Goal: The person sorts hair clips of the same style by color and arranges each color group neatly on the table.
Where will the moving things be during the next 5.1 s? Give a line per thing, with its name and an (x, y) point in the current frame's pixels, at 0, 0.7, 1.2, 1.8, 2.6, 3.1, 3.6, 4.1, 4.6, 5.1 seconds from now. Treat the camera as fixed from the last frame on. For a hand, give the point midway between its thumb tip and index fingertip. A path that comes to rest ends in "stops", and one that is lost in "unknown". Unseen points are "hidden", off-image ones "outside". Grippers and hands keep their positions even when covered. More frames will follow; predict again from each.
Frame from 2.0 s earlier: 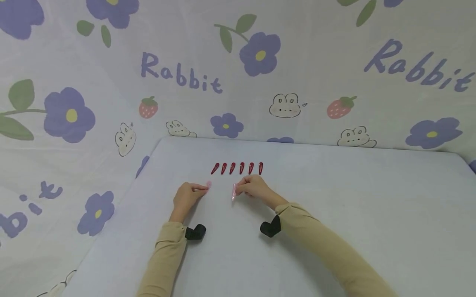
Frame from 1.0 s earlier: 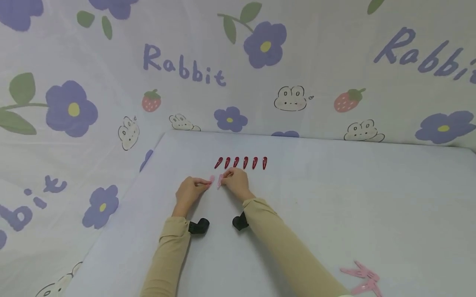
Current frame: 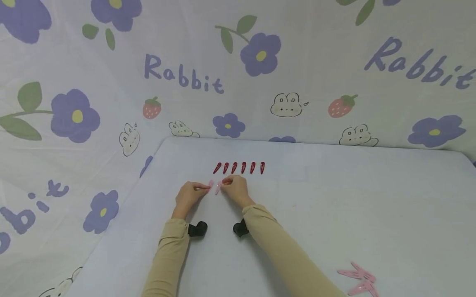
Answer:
pink hair clip: (349, 273) (349, 273) (349, 273) (349, 273) (349, 273) (349, 273) (351, 275) (352, 277) (355, 265) (360, 260)
right hand: (228, 181) (226, 183) (230, 179) (260, 169) (354, 200) (354, 230) (352, 260) (352, 262) (356, 253) (354, 243)

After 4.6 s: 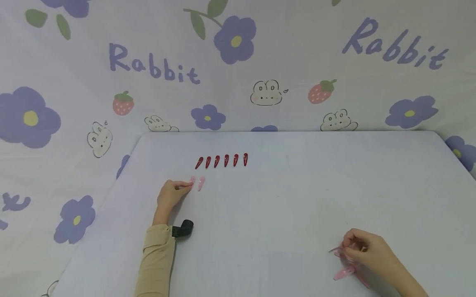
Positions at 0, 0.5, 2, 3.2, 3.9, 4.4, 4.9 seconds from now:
pink hair clip: (338, 249) (342, 244) (312, 207) (231, 187) (216, 181) (211, 182) (213, 182)
right hand: (338, 239) (336, 229) (307, 198) (236, 178) (224, 174) (219, 176) (220, 176)

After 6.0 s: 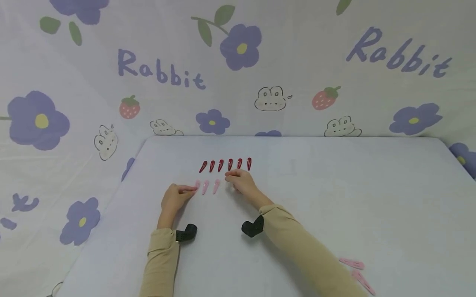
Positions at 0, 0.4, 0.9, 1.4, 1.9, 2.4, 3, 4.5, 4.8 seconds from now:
pink hair clip: (353, 263) (353, 263) (353, 263) (353, 263) (353, 263) (353, 263) (353, 264) (359, 246) (351, 239)
right hand: (231, 174) (239, 178) (264, 183) (301, 201) (336, 220) (344, 234) (348, 250) (354, 241) (342, 232)

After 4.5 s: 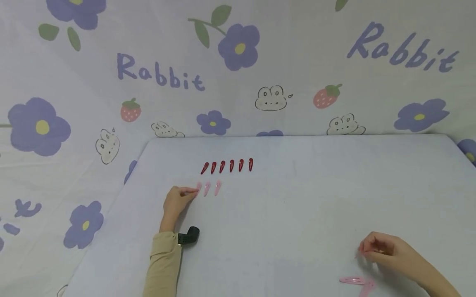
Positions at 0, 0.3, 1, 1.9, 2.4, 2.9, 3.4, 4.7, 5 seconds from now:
pink hair clip: (361, 248) (354, 241) (314, 225) (273, 202) (252, 192) (237, 188) (230, 185) stops
right hand: (357, 242) (344, 233) (310, 215) (276, 196) (258, 186) (244, 182) (237, 180) stops

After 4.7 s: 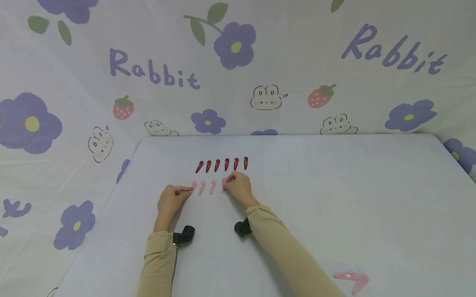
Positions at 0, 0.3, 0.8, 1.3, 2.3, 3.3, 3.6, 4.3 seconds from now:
right hand: (231, 181) (232, 181) (231, 179) (231, 178) (259, 172) (337, 228) (342, 253) (340, 263)

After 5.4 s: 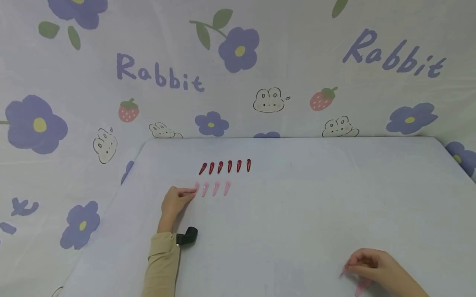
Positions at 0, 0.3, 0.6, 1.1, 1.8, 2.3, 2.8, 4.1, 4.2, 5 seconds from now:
pink hair clip: (345, 269) (349, 258) (344, 252) (322, 223) (281, 199) (255, 191) (246, 191) (236, 187) stops
right hand: (341, 256) (341, 242) (338, 237) (315, 212) (278, 190) (256, 184) (250, 183) (241, 181) (241, 180) (239, 185)

